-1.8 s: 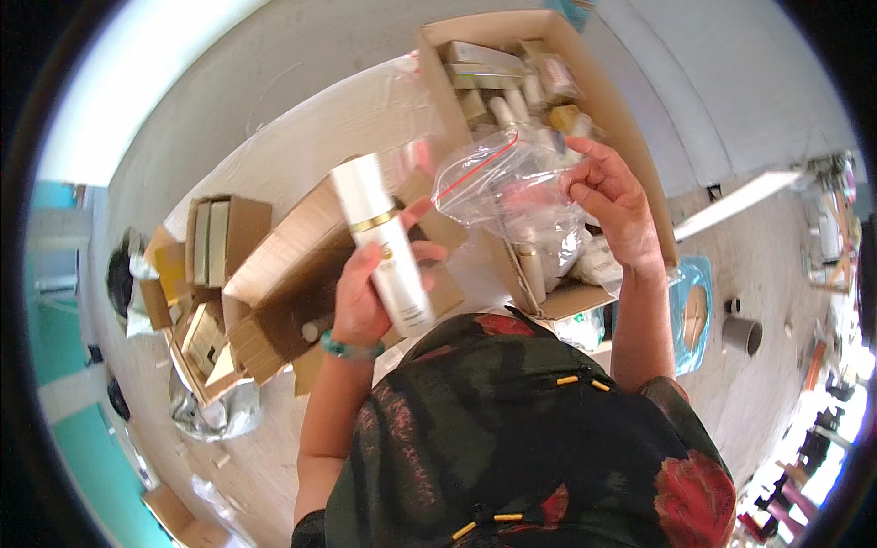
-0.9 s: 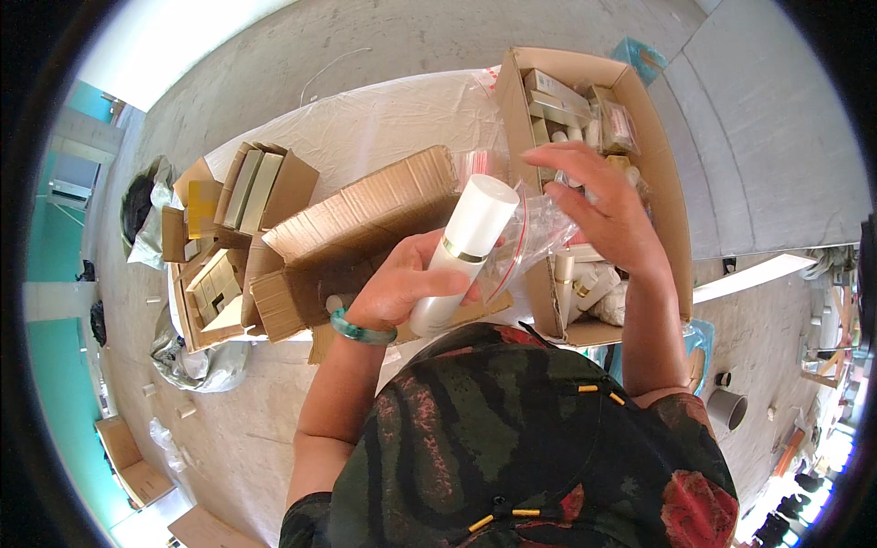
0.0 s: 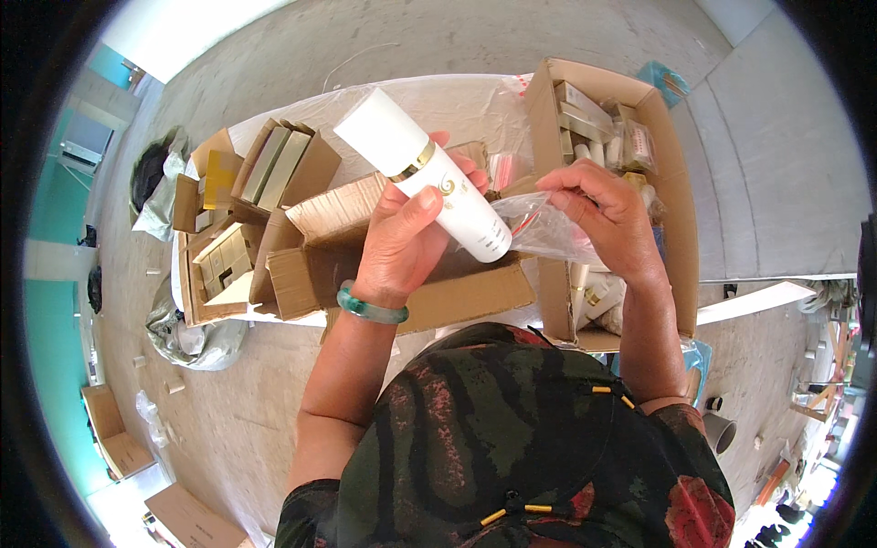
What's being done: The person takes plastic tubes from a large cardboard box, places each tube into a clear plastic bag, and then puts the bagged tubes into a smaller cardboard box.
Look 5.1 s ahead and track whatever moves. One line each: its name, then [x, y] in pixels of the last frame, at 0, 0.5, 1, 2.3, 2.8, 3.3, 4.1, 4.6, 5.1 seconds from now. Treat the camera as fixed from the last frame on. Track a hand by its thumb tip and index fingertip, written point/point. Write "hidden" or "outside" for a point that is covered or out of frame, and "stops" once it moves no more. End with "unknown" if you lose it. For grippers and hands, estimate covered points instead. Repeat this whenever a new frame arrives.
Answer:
white tube with gold band: [425, 175] [469, 189] [508, 197] [500, 223] [513, 256] [504, 268] [437, 272] [417, 271] [412, 246]
clear zip bag: [545, 227] [548, 241] [555, 218] [512, 199] [520, 224] [503, 233] [449, 254] [424, 276] [415, 244]
left hand: [429, 189]/[442, 135] [496, 206]/[494, 166] [486, 174]/[494, 155] [435, 193]/[443, 185] [442, 233]/[449, 225] [428, 252]/[438, 246] [378, 267]/[380, 264] [353, 285]/[354, 283] [357, 255]/[353, 240]
right hand: [557, 200]/[550, 191] [554, 192]/[545, 185] [573, 169]/[562, 162] [604, 211]/[594, 176] [629, 184]/[610, 183] [603, 206]/[567, 203] [513, 241]/[498, 239] [501, 254]/[492, 253] [489, 247]/[486, 222]

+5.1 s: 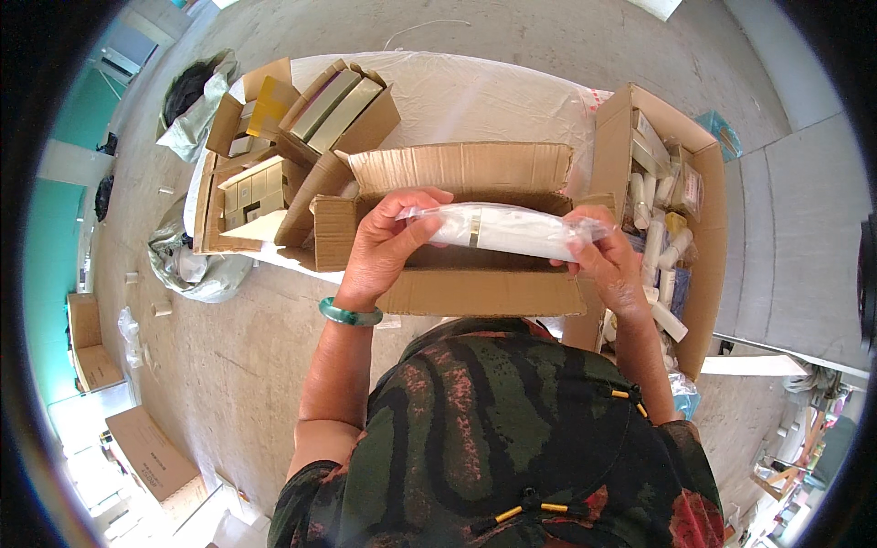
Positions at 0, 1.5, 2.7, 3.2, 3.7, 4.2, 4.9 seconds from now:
white tube with gold band: [499, 230] [423, 220] hidden [391, 232] stops
clear zip bag: [502, 229] [422, 218] hidden [397, 233] stops
white tube in clear zip bag: [639, 200] [639, 200] [639, 200] [639, 200] [639, 200] [654, 247] [661, 248]
left hand: [434, 223]/[435, 206] [414, 212]/[414, 191] [391, 228]/[387, 232] [373, 212]/[386, 203] [461, 225]/[470, 217] [499, 266]/[504, 257] [523, 273]/[527, 266]
right hand: [567, 251]/[567, 227] [523, 245]/[520, 233] [555, 249]/[555, 235] [639, 249]/[637, 237] [698, 289]/[697, 283] [634, 281]/[652, 269] [676, 259]/[667, 260]

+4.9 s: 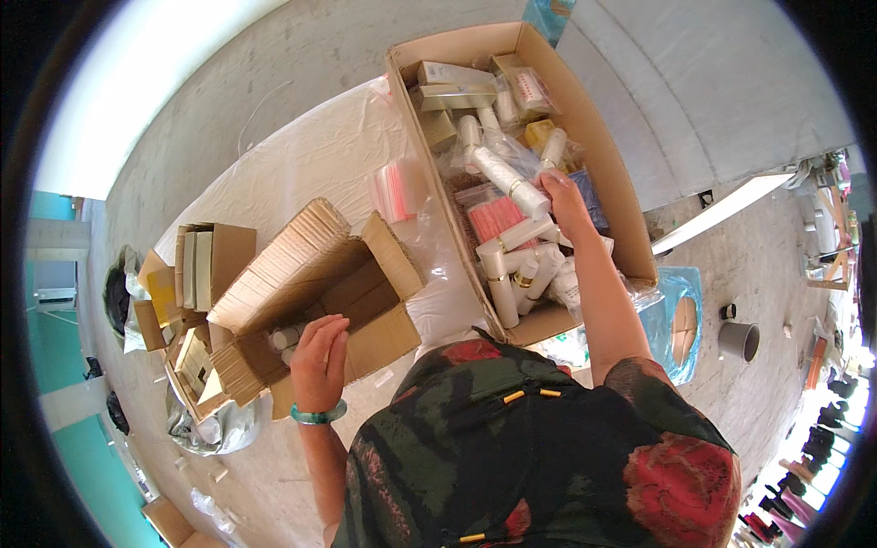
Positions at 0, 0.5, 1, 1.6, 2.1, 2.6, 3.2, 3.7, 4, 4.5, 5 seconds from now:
white tube in clear zip bag: [511, 181] [451, 263] [392, 258] [366, 283] [355, 281] [357, 278] [363, 295] [362, 286] [355, 283] [352, 281] [338, 295]
left hand: [341, 335]/[343, 325] [372, 263]/[389, 243] [324, 300]/[339, 282] [315, 328]/[325, 299] [286, 326]/[304, 305] [239, 320]/[258, 306] [313, 334]/[316, 314] [304, 335]/[301, 318] [294, 324]/[300, 308] [288, 337]/[288, 315] [270, 338]/[271, 318]
right hand: [543, 175]/[536, 182] [492, 207]/[486, 217] [437, 267]/[422, 215] [370, 271]/[356, 265] [344, 264]/[340, 248] [362, 258]/[350, 221] [343, 237]/[337, 204] [344, 213]/[345, 196] [364, 259]/[359, 250] [371, 248]/[363, 246] [368, 305]/[342, 274]

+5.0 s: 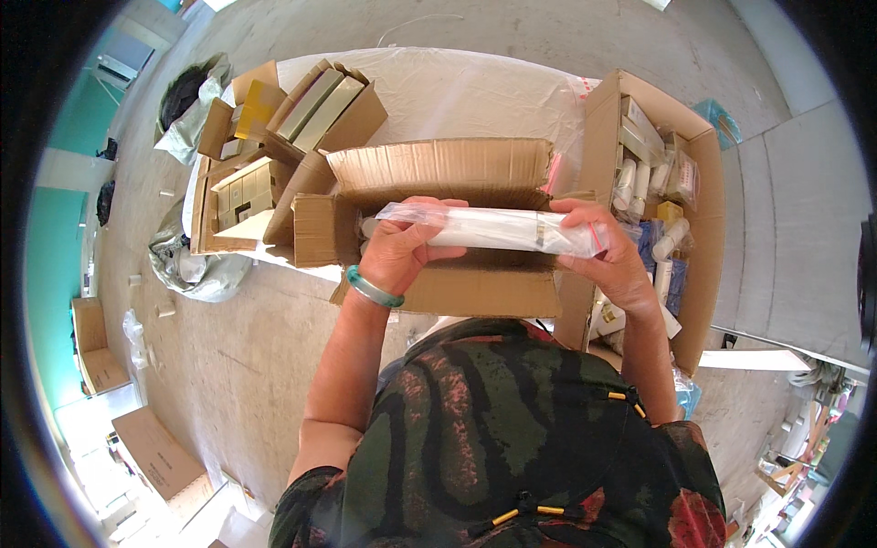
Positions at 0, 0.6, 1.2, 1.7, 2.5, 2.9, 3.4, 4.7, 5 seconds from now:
white tube in clear zip bag: [496, 229] [491, 222] [485, 222] [474, 172] [391, 196] [389, 210] hidden hidden hidden
left hand: [435, 222]/[445, 205] [434, 214]/[434, 196] [425, 218]/[429, 199] [468, 210]/[469, 145] [390, 202]/[389, 168] [380, 210]/[386, 194] [390, 219]/[389, 220] unknown
right hand: [565, 260]/[568, 221] [558, 244]/[564, 209] [558, 237]/[563, 200] [485, 189]/[503, 154] [460, 257]/[457, 229] [460, 315]/[446, 270] [454, 324]/[444, 279] [449, 323]/[442, 274] [457, 309]/[453, 274]

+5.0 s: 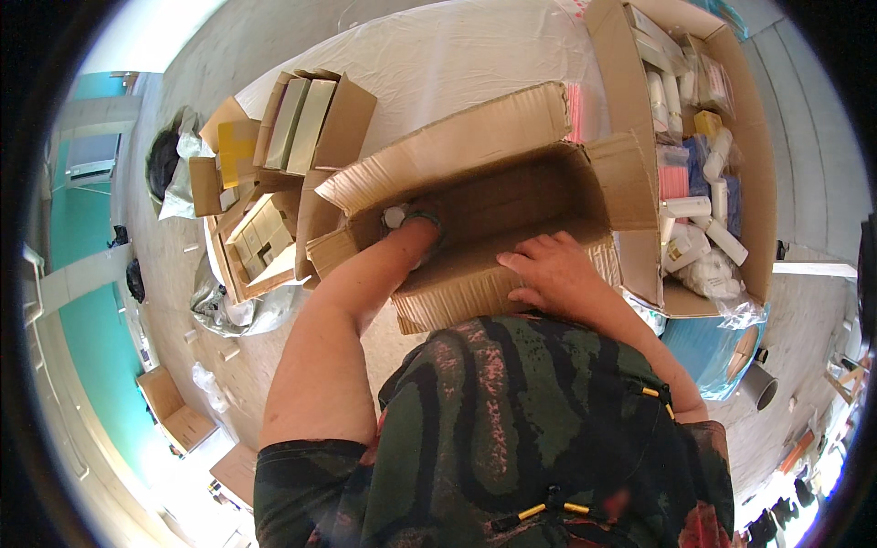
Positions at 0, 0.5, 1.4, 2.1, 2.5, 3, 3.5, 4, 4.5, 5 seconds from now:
empty clear plastic bag: hidden hidden hidden hidden hidden hidden hidden [644, 212] [644, 212] [593, 191]
right hand: [521, 296]/[507, 260] [568, 169]/[574, 141] [587, 149]/[583, 145] [583, 158]/[588, 151] [582, 157]/[588, 152] [600, 155]/[609, 138] [710, 189]/[712, 178] [714, 206]/[713, 199] [665, 163]/[661, 152] [579, 198]/[581, 184]

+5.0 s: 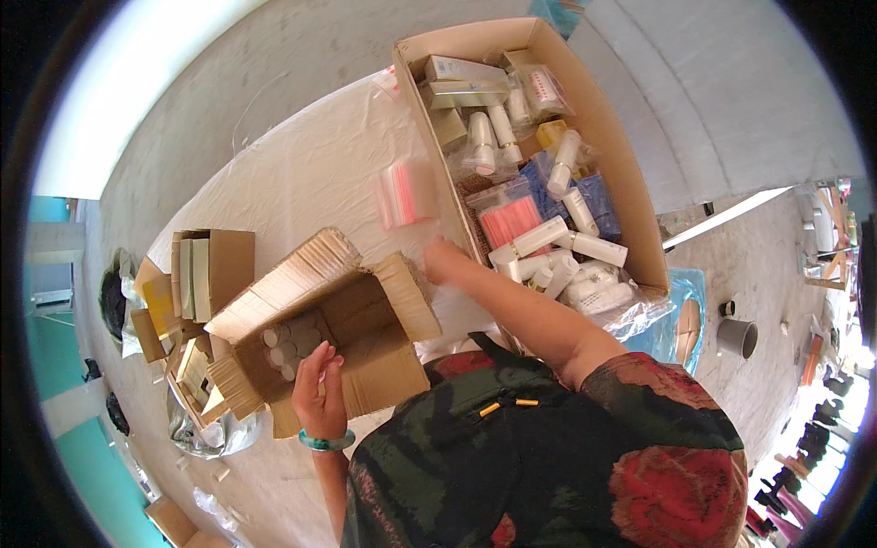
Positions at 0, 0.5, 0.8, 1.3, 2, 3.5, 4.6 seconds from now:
empty clear plastic bag: [436, 263] [464, 184] [486, 183] [506, 198] [506, 198] hidden hidden
white tube with gold band: [563, 162] [563, 162] [563, 162] [563, 150] [381, 300] [292, 329] [334, 267]
crumpled clear zip bag: [566, 163] [566, 163] [566, 163] [565, 153] [386, 301] [284, 340] [285, 351]
left hand: [332, 365]/[326, 344] [319, 354]/[315, 334] [318, 352]/[315, 332] [320, 368]/[315, 350] [315, 301]/[309, 261] [245, 365]/[249, 353] [269, 362]/[278, 338]
right hand: [430, 271]/[432, 256] [478, 197]/[476, 181] [536, 183]/[544, 173] [547, 171]/[573, 151] [443, 275]/[415, 258] [319, 299]/[318, 223] [368, 233]/[368, 181]

